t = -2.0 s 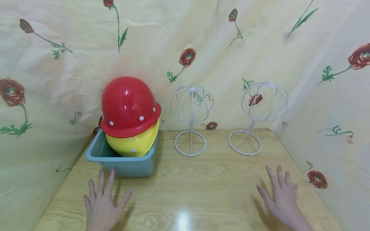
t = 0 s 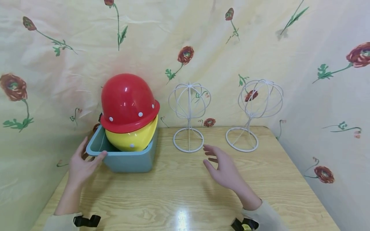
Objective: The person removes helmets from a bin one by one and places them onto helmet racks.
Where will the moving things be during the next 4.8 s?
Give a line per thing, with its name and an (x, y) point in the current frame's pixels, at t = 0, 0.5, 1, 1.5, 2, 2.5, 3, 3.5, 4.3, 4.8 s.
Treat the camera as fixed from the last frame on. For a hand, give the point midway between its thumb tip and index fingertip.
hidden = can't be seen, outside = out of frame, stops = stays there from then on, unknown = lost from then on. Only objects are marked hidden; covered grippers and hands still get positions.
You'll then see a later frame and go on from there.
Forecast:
right hand: (210, 153) (191, 147) (174, 139) (158, 131) (149, 130) (144, 129) (141, 128) (138, 126) (140, 118) (138, 113)

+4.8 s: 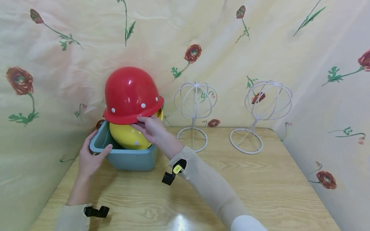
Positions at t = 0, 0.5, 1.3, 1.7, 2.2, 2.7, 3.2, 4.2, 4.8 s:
red helmet: (132, 96) (132, 96) (129, 93) (128, 87) (136, 80) (148, 73) (156, 69) (172, 64) (182, 67)
right hand: (143, 111) (144, 111) (146, 112) (149, 110) (156, 106) (167, 101) (173, 99) (190, 96) (199, 96)

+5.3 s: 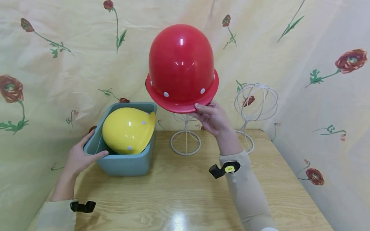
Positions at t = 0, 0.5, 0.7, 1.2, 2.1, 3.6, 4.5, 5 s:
red helmet: (182, 69) (187, 71) (189, 72) (191, 75) (194, 78) (189, 85) (189, 89) (189, 92)
right hand: (200, 98) (205, 99) (206, 99) (208, 100) (212, 103) (206, 107) (205, 111) (204, 113)

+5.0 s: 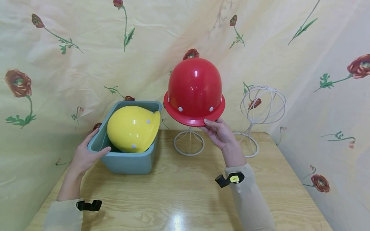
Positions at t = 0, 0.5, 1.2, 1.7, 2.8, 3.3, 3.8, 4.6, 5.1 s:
red helmet: (195, 92) (194, 94) (193, 97) (192, 98) stops
right hand: (210, 114) (209, 115) (207, 118) (206, 119) (205, 123) (204, 124) (205, 124) (203, 122) (199, 126)

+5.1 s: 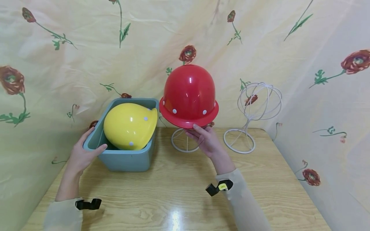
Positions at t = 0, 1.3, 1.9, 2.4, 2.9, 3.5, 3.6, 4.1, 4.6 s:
yellow helmet: (130, 126) (130, 126) (130, 125) (129, 126) (128, 127) (129, 126) (129, 126) (127, 120) (127, 118)
right hand: (197, 123) (158, 133) (154, 127) (152, 126) (149, 129) (149, 131) (149, 131) (148, 127) (148, 127)

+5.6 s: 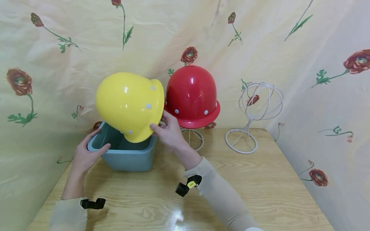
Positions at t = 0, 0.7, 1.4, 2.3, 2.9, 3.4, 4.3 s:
yellow helmet: (131, 106) (138, 90) (152, 70) (180, 52) (202, 47) (218, 45) (246, 46)
right hand: (155, 117) (163, 105) (178, 95) (204, 83) (225, 80) (239, 78) (262, 80)

